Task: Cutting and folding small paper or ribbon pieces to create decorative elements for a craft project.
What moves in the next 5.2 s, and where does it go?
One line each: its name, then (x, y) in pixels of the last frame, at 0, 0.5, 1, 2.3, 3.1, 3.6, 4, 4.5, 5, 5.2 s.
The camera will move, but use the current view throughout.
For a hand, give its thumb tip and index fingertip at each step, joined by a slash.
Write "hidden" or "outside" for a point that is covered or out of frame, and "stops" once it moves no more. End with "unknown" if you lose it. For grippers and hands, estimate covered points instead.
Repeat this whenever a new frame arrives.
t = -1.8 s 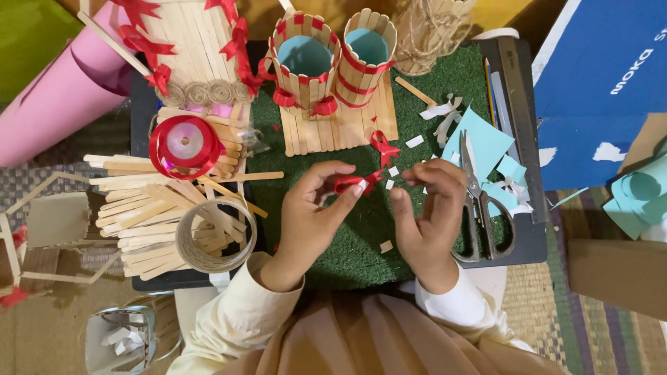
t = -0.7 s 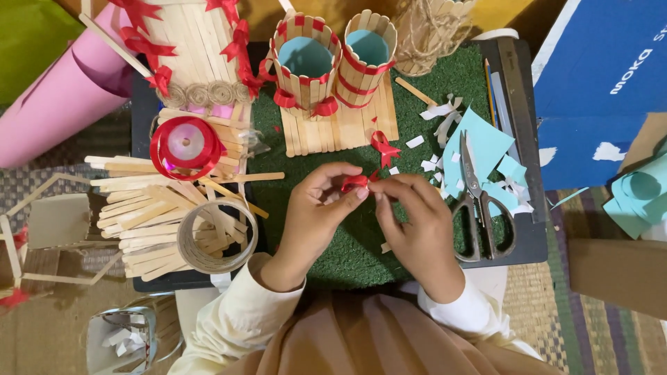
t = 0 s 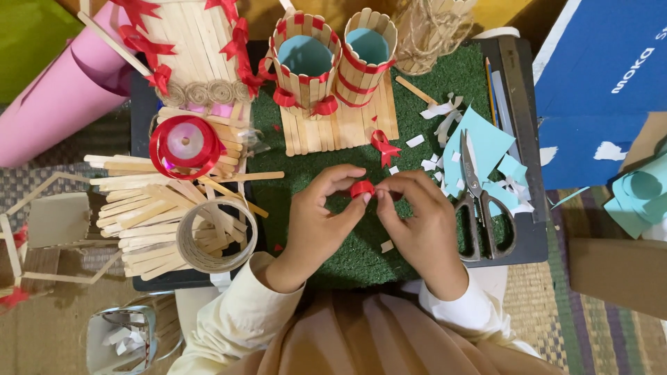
red ribbon bow: (362, 190) (365, 184) (366, 196) (377, 173) (404, 94) (402, 54) (397, 47) (400, 50) (399, 62) (399, 62)
red ribbon bow: (384, 148) (384, 148) (384, 148) (384, 148) (384, 148) (384, 148) (384, 148) (384, 148) (384, 134) (385, 142)
left hand: (369, 197)/(365, 173) (363, 193)/(362, 175) (366, 204)/(370, 192) (378, 191)/(367, 162) (349, 128)/(358, 89) (376, 49)/(375, 47) (372, 52)/(373, 56) (371, 59)/(375, 59) (402, 68)/(421, 4) (400, 129)/(411, 107)
right hand: (384, 190)/(378, 189) (463, 156)/(469, 170) (390, 202)/(396, 173) (374, 190)/(389, 159) (403, 101)/(434, 62) (406, 56)/(431, 26) (402, 50)/(427, 20) (404, 56)/(431, 16) (388, 133)/(398, 102) (389, 144)/(393, 110)

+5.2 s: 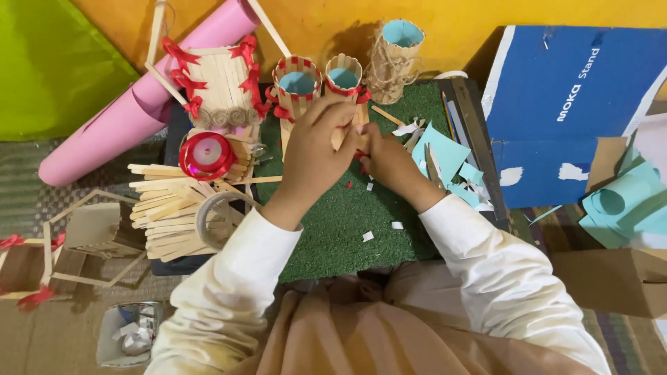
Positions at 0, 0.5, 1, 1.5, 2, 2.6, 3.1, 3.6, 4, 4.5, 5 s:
red ribbon bow: (361, 158) (349, 183) (326, 197) (299, 190) (303, 197) stops
black-handled scissors: (437, 182) (437, 182) (437, 182) (437, 182) (444, 197) (470, 219) (410, 209) (430, 228) (392, 242) (372, 222) (372, 228)
roll of white double-sided tape: (223, 220) (223, 220) (223, 220) (223, 220) (228, 227) (322, 178) (341, 223) (313, 217) (291, 192) (300, 190) (301, 193)
left hand: (357, 127)/(360, 109) (347, 194)/(338, 167) (319, 211)/(318, 191) (314, 208)/(307, 207) (263, 239)/(251, 238) (314, 217)/(320, 198) (332, 252)/(333, 225) (309, 214)/(313, 196) (279, 173)/(290, 173) (299, 181)/(301, 175) (302, 182)/(304, 179)
right hand: (364, 160)/(365, 135) (358, 183)/(367, 145) (422, 225)/(420, 227) (406, 245)/(402, 235) (437, 222)/(467, 219) (456, 256)/(456, 232) (384, 216)/(388, 215) (404, 234)/(408, 219) (399, 292)/(391, 246) (377, 263)/(371, 232) (386, 270)/(377, 240)

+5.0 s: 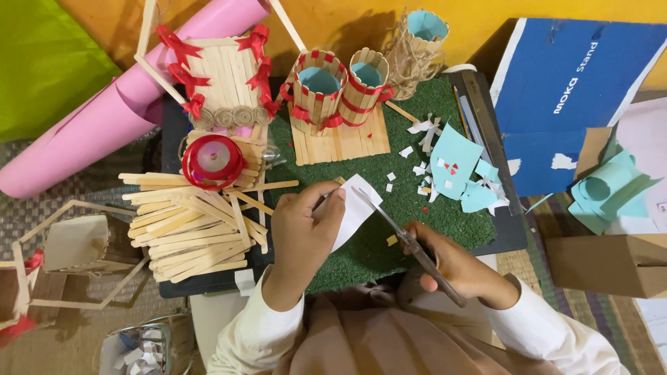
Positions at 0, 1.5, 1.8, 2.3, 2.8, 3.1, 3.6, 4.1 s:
black-handled scissors: (409, 240) (409, 254) (408, 254) (412, 232) (462, 212) (443, 227) (411, 236) (388, 241)
roll of white double-sided tape: (342, 208) (336, 218) (334, 218) (327, 212) (218, 212) (263, 185) (281, 197) (281, 197)
narrow strip of white tape: hidden hidden hidden hidden (436, 180) (407, 212) (362, 228) (357, 229)
left hand: (342, 197)/(342, 193) (334, 211)/(333, 206) (334, 211)/(331, 203) (329, 205)/(334, 199) (246, 205)/(249, 196) (300, 181)/(292, 146) (394, 231)/(383, 226) (340, 208)/(360, 228)
right hand: (436, 288)/(405, 248) (447, 316)/(413, 267) (427, 325)/(419, 268) (390, 287)/(434, 226) (431, 236)/(486, 211) (434, 239)/(472, 225) (410, 243)/(438, 215) (389, 252)/(412, 225)

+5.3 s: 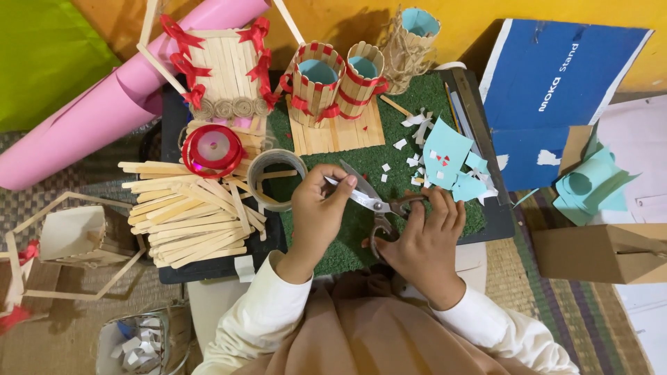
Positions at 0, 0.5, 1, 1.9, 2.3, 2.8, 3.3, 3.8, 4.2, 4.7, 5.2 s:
black-handled scissors: (382, 207) (382, 203) (387, 199) (398, 198) (393, 240) (390, 238) (390, 242) (396, 245) (392, 244) (392, 244) (382, 246)
narrow strip of white tape: (356, 195) (349, 189) (355, 186) (358, 178) (344, 167) (373, 209) (376, 214) (359, 196) (380, 219) (380, 214) (369, 217)
left hand: (354, 177)/(348, 178) (373, 192)/(344, 161) (369, 184)/(333, 151) (363, 184)/(335, 146) (330, 183)/(357, 166) (374, 200)/(373, 201) (371, 205)/(372, 205) (359, 193)/(373, 196) (375, 208)/(376, 202) (382, 208)/(376, 197) (366, 204)/(364, 203)
right hand: (380, 224)/(407, 196) (367, 220)/(412, 191) (367, 215)/(416, 193) (378, 246)/(409, 202) (471, 279)/(369, 258) (472, 269)/(370, 256) (463, 285)/(369, 272) (473, 286)/(373, 279) (464, 292)/(370, 271) (460, 305)/(367, 262) (441, 307)/(364, 255)

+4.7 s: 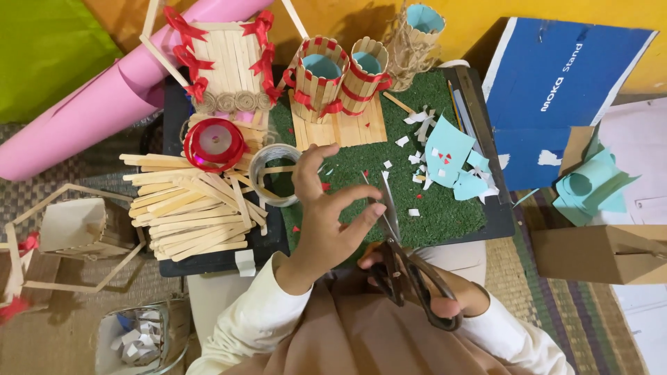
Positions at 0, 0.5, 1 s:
black-handled scissors: (394, 244) (384, 245) (377, 247)
left hand: (385, 207)/(379, 196) (369, 203)/(367, 202) (343, 206)/(342, 199)
right hand: (463, 305)/(369, 261) (444, 308)/(366, 254) (443, 312)/(368, 237)

